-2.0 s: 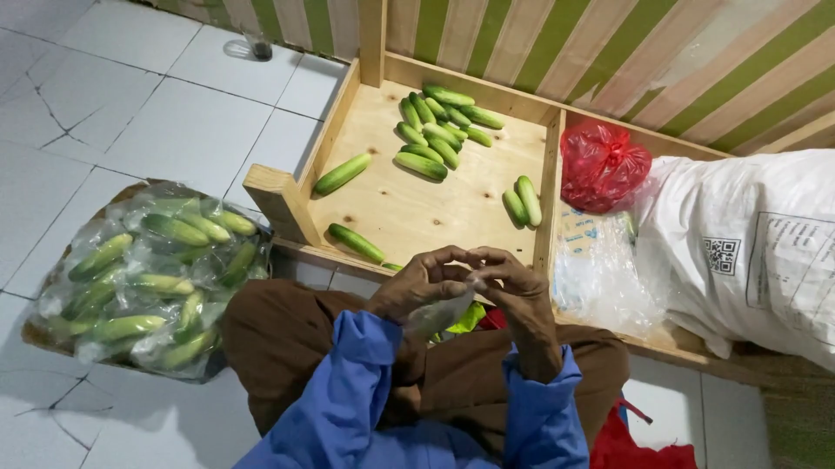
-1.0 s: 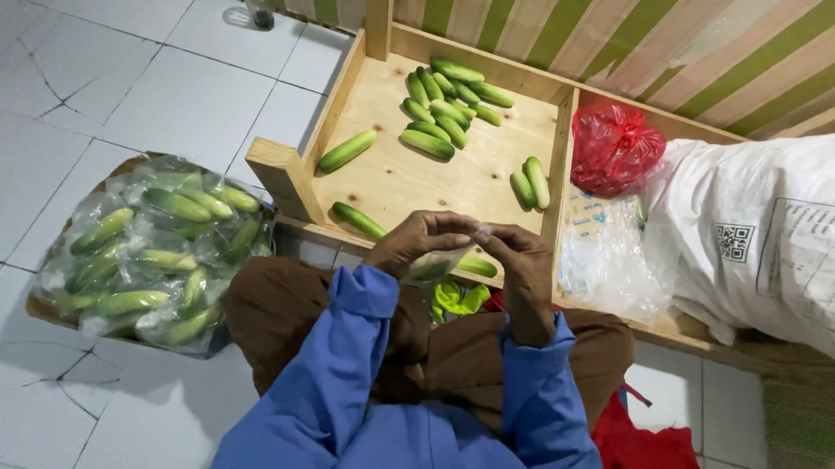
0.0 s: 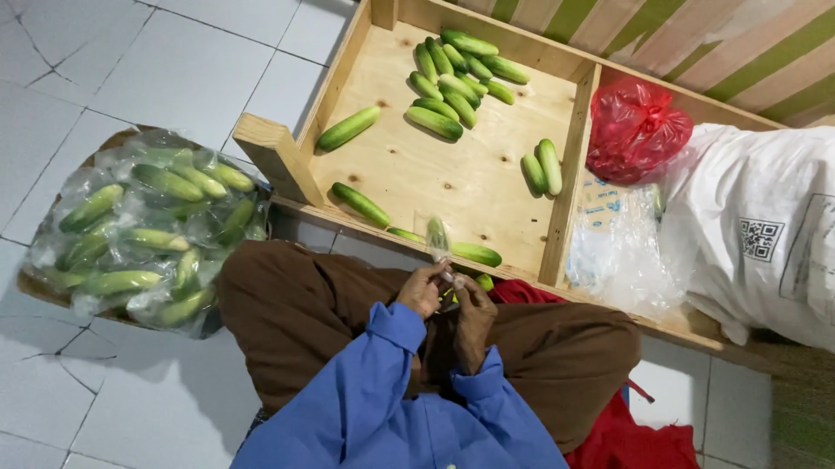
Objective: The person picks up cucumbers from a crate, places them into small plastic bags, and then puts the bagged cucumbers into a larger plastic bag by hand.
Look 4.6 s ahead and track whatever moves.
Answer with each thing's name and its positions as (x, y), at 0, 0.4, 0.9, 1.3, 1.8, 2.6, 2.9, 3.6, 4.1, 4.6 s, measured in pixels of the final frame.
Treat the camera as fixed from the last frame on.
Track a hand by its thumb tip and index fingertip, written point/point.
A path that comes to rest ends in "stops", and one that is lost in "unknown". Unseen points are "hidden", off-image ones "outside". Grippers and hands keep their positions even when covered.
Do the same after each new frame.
cucumber in a clear bag: (438, 248) (436, 260) (450, 258) (446, 255) (442, 252) (447, 249) (449, 251) (451, 254) (420, 236) (225, 218)
left hand: (447, 260)/(448, 265) (440, 236)/(440, 237) (440, 241)/(450, 236) (437, 242)/(446, 236) (441, 241)/(441, 235) (442, 237)/(436, 229) (440, 237)/(438, 236) (445, 243)/(446, 241) (403, 236)/(407, 243) (200, 206)/(215, 208)
right hand: (455, 281)/(458, 276) (443, 266)/(446, 259) (453, 253)/(451, 248) (452, 240)/(449, 237) (444, 237)/(442, 232) (446, 246)/(446, 243) (443, 243)/(451, 231) (450, 244)/(450, 249) (427, 239)/(437, 219) (238, 252)/(248, 209)

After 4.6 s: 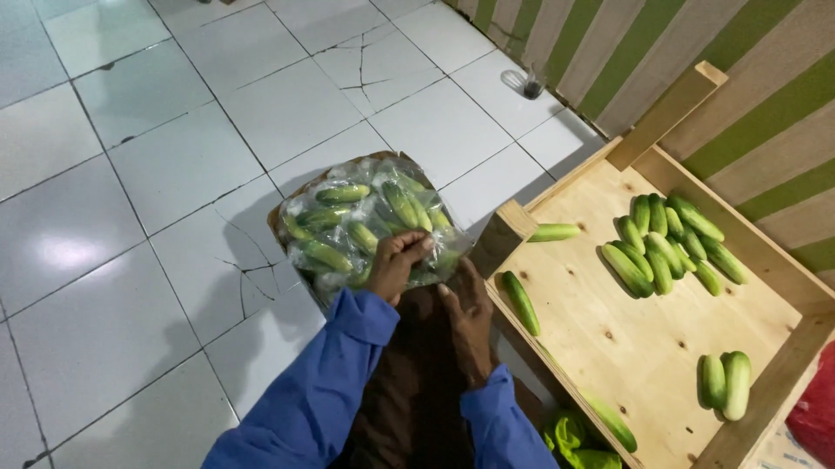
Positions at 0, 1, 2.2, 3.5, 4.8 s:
cucumber in a clear bag: (441, 255) (370, 220) hidden hidden hidden
pale-tipped cucumber: (664, 254) (664, 254) (664, 254) (662, 254) (619, 354)
thick green cucumber: (626, 270) (626, 270) (626, 270) (629, 281) (586, 371)
dark green cucumber: (635, 261) (635, 261) (635, 261) (652, 259) (623, 370)
medium green cucumber: (659, 271) (659, 271) (659, 271) (651, 265) (609, 363)
short green cucumber: (630, 234) (630, 234) (630, 234) (634, 227) (596, 320)
small thin cucumber: (681, 255) (681, 255) (681, 255) (680, 255) (646, 360)
left hand: (434, 238)/(437, 243) (364, 201)/(361, 203) (629, 279)/(622, 260) (639, 258)/(651, 241) (592, 350)/(606, 339)
right hand: (437, 288)/(461, 259) (392, 277)/(409, 236) (642, 306)/(659, 309) (648, 259)/(671, 243) (614, 365)/(635, 343)

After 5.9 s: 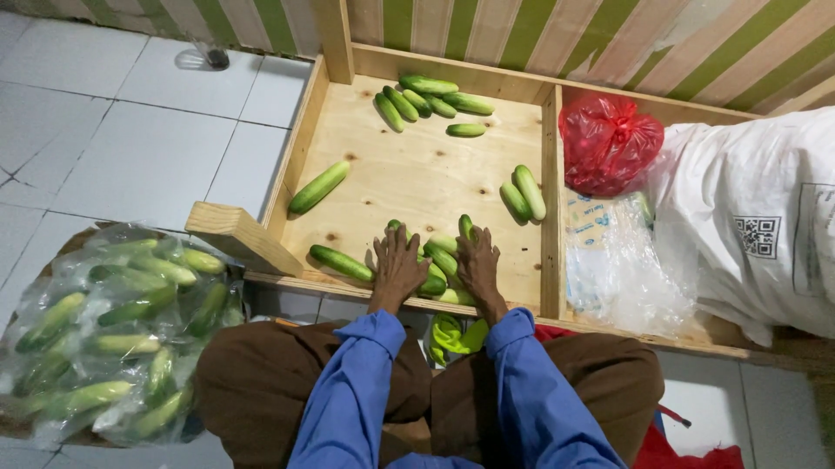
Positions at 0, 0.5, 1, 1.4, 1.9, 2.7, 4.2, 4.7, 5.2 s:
lime green cloth: (455, 337) (455, 337) (455, 337) (455, 337) (455, 337) (437, 330) (464, 327) (467, 356) (482, 311)
pale-tipped cucumber: (446, 245) (445, 245) (447, 246) (449, 236) (439, 262) (414, 288) (452, 316) (471, 312) (466, 327)
thick green cucumber: (428, 284) (428, 283) (429, 284) (428, 280) (400, 273) stops
dark green cucumber: (434, 271) (436, 272) (437, 272) (435, 269) (419, 263) stops
left hand: (430, 261)/(417, 238) (430, 266)/(420, 243) (431, 263)/(424, 241) (432, 256)/(426, 236) (447, 264)/(436, 253) (395, 266)/(423, 253) (433, 291)/(441, 278) (440, 298)/(461, 287) (433, 307)/(447, 281)
right hand: (455, 255)/(457, 240) (458, 257)/(458, 240) (454, 254)/(459, 239) (456, 250)/(461, 232) (448, 285)/(454, 268) (446, 337)/(447, 316) (466, 337)/(470, 320) (474, 356)/(468, 340) (484, 311)/(477, 286)

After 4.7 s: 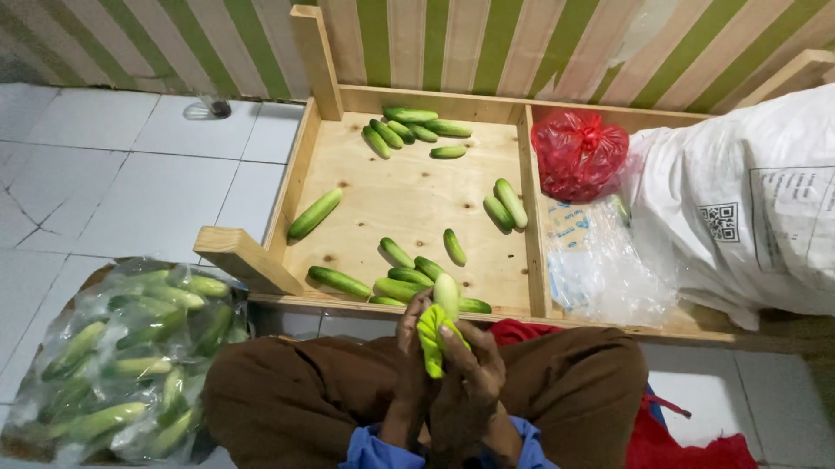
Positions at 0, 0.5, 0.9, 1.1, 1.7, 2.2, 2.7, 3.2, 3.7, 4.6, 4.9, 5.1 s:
lime green cloth: (434, 337) (458, 308) (454, 297) (460, 300) (466, 326) (461, 357) (474, 350) stops
pale-tipped cucumber: (445, 307) (440, 320) (436, 313) (438, 312) (423, 292) (427, 295) (494, 278) (560, 268) (558, 278) (481, 260) (490, 282) (451, 270)
small clear plastic bag: hidden hidden hidden hidden hidden hidden hidden hidden (620, 292) (516, 272) (507, 282) (452, 251)
left hand: (423, 302)/(443, 292) (416, 309)/(429, 286) (427, 314)/(428, 293) (435, 319)/(428, 301) (399, 278)/(429, 284) (430, 290)/(428, 286) (496, 264)/(494, 262) (573, 279)/(553, 251) (569, 295)/(576, 285) (491, 264)/(495, 264) (499, 291)/(495, 296) (442, 253)/(445, 256)
right hand: (449, 345)/(442, 331) (465, 311)/(458, 290) (459, 308)/(432, 320) (460, 303)/(440, 328) (460, 324)/(458, 341) (456, 354)/(448, 337) (519, 294)/(520, 290) (592, 277)/(609, 261) (603, 289)/(610, 287) (544, 254)/(548, 261) (539, 244)/(538, 235) (528, 236)/(527, 223)

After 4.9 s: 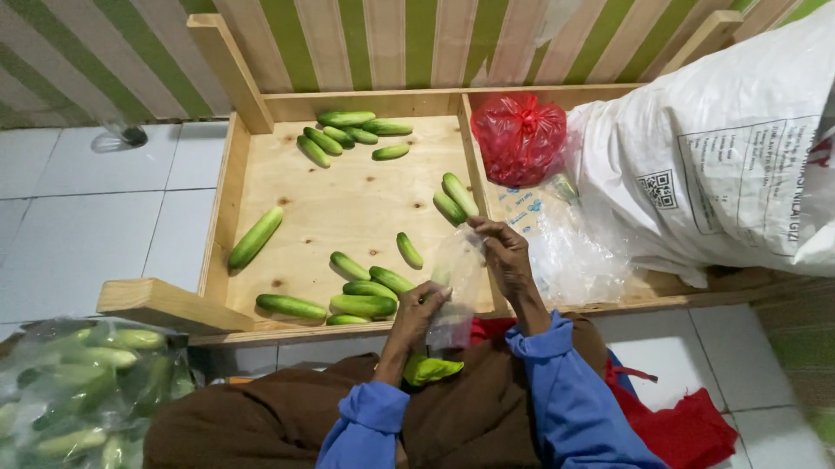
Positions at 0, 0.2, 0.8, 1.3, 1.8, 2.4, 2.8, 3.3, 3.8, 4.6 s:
pale-tipped cucumber: (440, 283) (397, 278) (401, 292) (415, 284) (445, 280) (434, 270) (426, 263) (421, 262) (418, 262) (416, 269)
small clear plastic bag: (455, 280) (395, 257) (399, 265) (409, 260) (352, 237) (337, 259) (337, 263) (343, 268) (343, 262) (340, 270)
left hand: (450, 291)/(448, 295) (385, 262)/(390, 264) (386, 265)/(403, 263) (393, 260)/(410, 259) (361, 242)/(357, 253) (342, 253)/(344, 258) (334, 256)/(342, 258) (349, 259)/(352, 261) (358, 256)/(354, 262) (342, 261)/(348, 262)
right hand: (481, 237)/(477, 229) (468, 231)/(465, 218) (420, 297)/(396, 284) (423, 293)/(409, 277) (454, 256)/(432, 245) (436, 268)/(437, 244) (442, 262)/(451, 244) (433, 267)/(446, 248) (432, 265)/(442, 248) (429, 277)/(445, 259)

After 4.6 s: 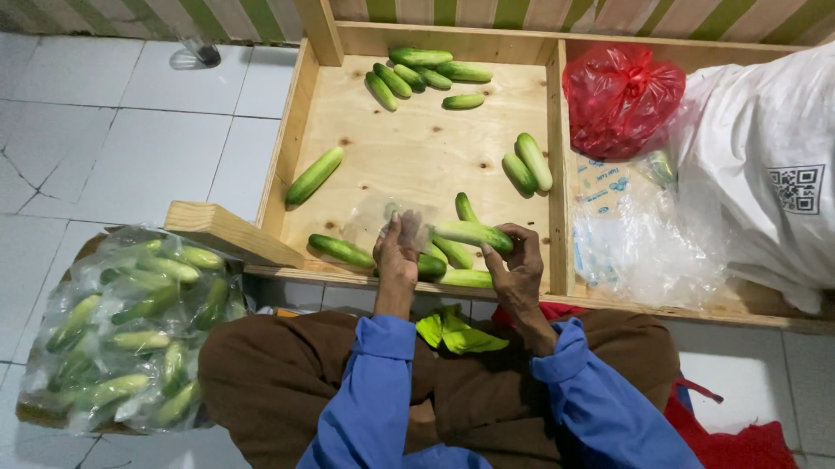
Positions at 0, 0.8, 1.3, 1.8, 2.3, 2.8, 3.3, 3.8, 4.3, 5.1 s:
pale-tipped cucumber: (472, 236) (459, 239) (465, 258) (474, 272) (479, 291) (486, 289) (498, 272) (502, 259) (479, 265) (463, 261)
small clear plastic bag: (391, 223) (421, 219) (467, 235) (480, 255) (484, 272) (492, 274) (506, 268) (514, 251) (486, 258) (473, 253)
left hand: (395, 214)/(401, 216) (427, 215)/(431, 224) (459, 218)/(469, 230) (501, 230)/(481, 245) (479, 276)/(462, 275) (479, 271)/(479, 260) (494, 255)/(497, 252) (501, 241)/(500, 243) (462, 237)/(471, 231) (452, 238)/(454, 241)
right hand: (485, 246)/(506, 230) (466, 253)/(487, 237) (459, 268)/(465, 249) (499, 293)/(489, 280) (499, 308)/(492, 297) (507, 289)/(504, 286) (534, 289)/(528, 268) (525, 251)/(539, 219) (515, 240)/(523, 237) (497, 236)/(503, 228)

